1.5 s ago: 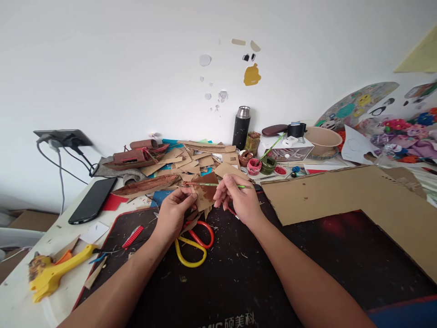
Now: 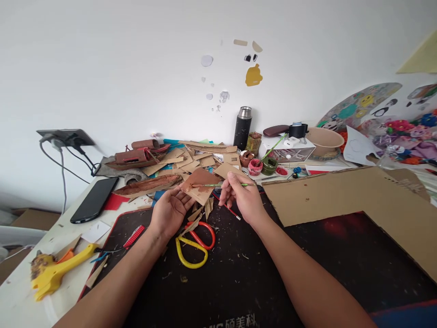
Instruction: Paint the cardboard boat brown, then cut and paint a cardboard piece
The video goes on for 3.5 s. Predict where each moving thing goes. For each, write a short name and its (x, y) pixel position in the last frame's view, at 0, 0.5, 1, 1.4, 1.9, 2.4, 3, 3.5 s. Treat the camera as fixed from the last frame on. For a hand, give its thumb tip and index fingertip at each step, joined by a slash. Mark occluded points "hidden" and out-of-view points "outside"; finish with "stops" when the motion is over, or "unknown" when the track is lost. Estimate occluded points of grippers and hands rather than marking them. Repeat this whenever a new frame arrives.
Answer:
small partly brown-painted cardboard piece: (199, 185) (201, 195) (201, 200) (202, 198) (201, 194) (194, 183) (199, 184) (204, 189)
thin green paintbrush: (224, 186) (226, 186) (226, 188) (229, 185) (239, 173) (230, 179) (227, 184) (228, 183)
left hand: (181, 189)/(184, 184) (180, 184)/(192, 183) (181, 181)/(202, 186) (178, 183)/(198, 185) (181, 185)/(197, 182) (172, 181)/(184, 173) (178, 184)/(191, 175) (177, 182)/(199, 178)
right hand: (228, 171)/(223, 188) (231, 169)/(226, 187) (231, 168)/(226, 188) (235, 167)/(230, 185) (245, 161)/(238, 174) (229, 171)/(224, 180) (219, 178)/(217, 187) (220, 177)/(219, 186)

